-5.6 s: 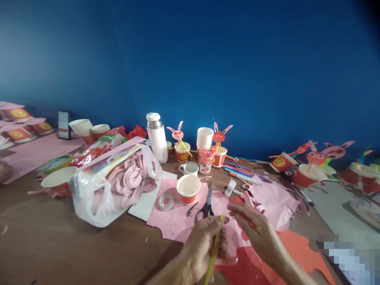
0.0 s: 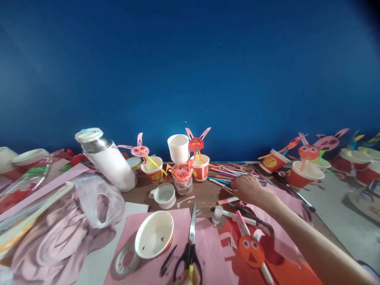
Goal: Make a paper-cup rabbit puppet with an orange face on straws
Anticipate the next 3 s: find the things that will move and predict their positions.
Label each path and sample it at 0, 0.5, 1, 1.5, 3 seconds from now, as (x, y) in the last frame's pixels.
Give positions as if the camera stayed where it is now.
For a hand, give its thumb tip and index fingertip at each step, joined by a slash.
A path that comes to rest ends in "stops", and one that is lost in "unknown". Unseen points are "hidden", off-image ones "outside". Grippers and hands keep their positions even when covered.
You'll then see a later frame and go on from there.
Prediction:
white straw: hidden hidden (280, 228) outside outside
right hand: (231, 190)/(233, 186) (230, 180)/(227, 183) (247, 227)/(239, 224) outside outside

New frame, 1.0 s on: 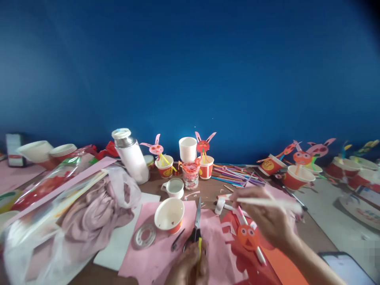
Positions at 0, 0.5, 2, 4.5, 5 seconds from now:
yellow straw: hidden (195, 282) outside hidden hidden
white straw: (267, 203) (205, 283) outside hidden hidden
right hand: (244, 204)/(238, 202) outside outside (254, 177)/(255, 174) (255, 178)/(255, 175)

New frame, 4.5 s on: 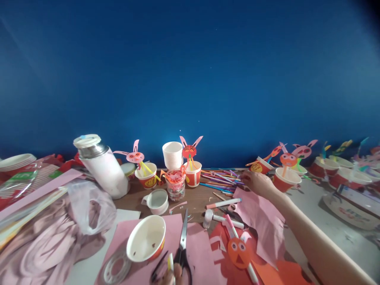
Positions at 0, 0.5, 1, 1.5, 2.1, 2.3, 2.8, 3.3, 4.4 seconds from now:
purple straw: hidden hidden (237, 163) (252, 185) (236, 258) (223, 267) outside outside outside
right hand: (242, 182)/(243, 178) (243, 182)/(244, 179) (250, 175)/(250, 177) (256, 202)/(253, 207) outside outside outside outside outside

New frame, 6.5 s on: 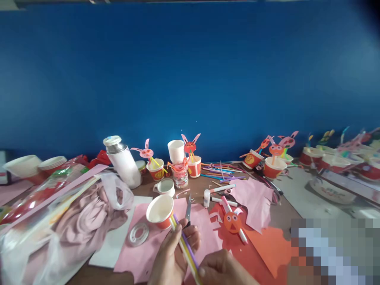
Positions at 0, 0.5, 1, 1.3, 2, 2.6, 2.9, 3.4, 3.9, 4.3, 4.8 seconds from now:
yellow straw: (185, 252) (188, 253) (193, 253) (193, 252) (191, 247) (189, 249) (189, 250) (207, 264) (236, 171) (223, 172) (223, 172)
white straw: (185, 256) (187, 257) (192, 259) (192, 258) (194, 252) (193, 252) (193, 253) (178, 250) (174, 247) (175, 243) (175, 238)
purple straw: (189, 249) (191, 250) (195, 253) (195, 253) (194, 249) (191, 250) (190, 250) (186, 251) (178, 246) (177, 237) (178, 233)
left hand: (185, 226)/(185, 222) (186, 227)/(188, 222) (191, 229)/(192, 225) (192, 227)/(192, 225) (188, 224)/(189, 223) (186, 222)/(188, 224) (186, 222)/(188, 224) (177, 220)/(178, 222) (174, 222)/(178, 225) (175, 221)/(180, 225) (176, 221)/(180, 227)
right hand: (199, 273)/outside (199, 281)/outside outside outside (205, 265)/(212, 284) (201, 273)/outside (200, 272)/outside outside (255, 176)/(260, 180) (236, 168)/(237, 164) (217, 175)/(217, 172)

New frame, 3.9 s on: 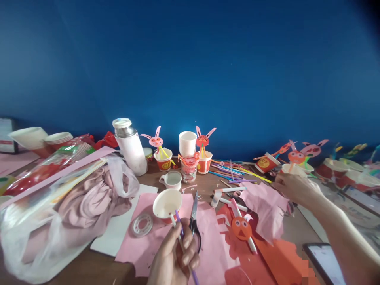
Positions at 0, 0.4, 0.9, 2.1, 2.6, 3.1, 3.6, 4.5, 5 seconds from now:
yellow straw: (254, 175) (237, 172) stops
white straw: (183, 250) (184, 245) (183, 239) (197, 284) (201, 281) (202, 278) (205, 284) outside outside
purple straw: (187, 249) (185, 239) (186, 234) (197, 266) (201, 262) (202, 257) (206, 261) (210, 281) outside
orange straw: hidden hidden hidden (241, 223) (200, 259) (201, 260) (204, 268) outside outside
left hand: (184, 223)/(187, 225) (185, 222)/(188, 224) (185, 221)/(187, 227) (191, 223)/(193, 219) (188, 222)/(192, 217) (191, 226)/(196, 226) (202, 232)/(201, 229) (212, 244)/(213, 250) (211, 243)/(211, 250)
right hand: (271, 182)/(276, 187) (248, 170)/(249, 166) (226, 174)/(226, 170) (243, 231)/(242, 230) (207, 274)/(205, 280) (204, 262)/(207, 271) (209, 260)/(214, 274) (206, 231)/(193, 219) (206, 230)/(193, 219)

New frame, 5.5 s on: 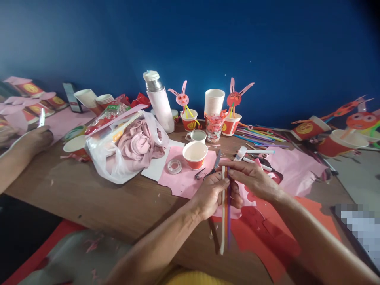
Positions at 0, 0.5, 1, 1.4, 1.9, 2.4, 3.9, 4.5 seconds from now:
white straw: (223, 211) (224, 212) (224, 212) (224, 210) (219, 201) (223, 201) (222, 203) (226, 201)
purple straw: (229, 209) (230, 210) (230, 211) (230, 208) (224, 197) (226, 193) stops
orange straw: (226, 207) (226, 209) (227, 209) (227, 207) (221, 196) (222, 193) (220, 192) (223, 195)
left hand: (236, 177)/(234, 184) (235, 177)/(234, 184) (236, 179)/(235, 185) (235, 175)/(236, 182) (220, 165)/(220, 164) (222, 166)/(222, 165) (221, 167)/(222, 163) (220, 165)/(220, 170)
right hand: (228, 171)/(217, 164) (228, 171)/(217, 164) (228, 171)/(217, 165) (226, 172)/(216, 161) (232, 177)/(232, 185) (226, 203)/(233, 218) (223, 206)/(229, 211) (227, 201)/(234, 213)

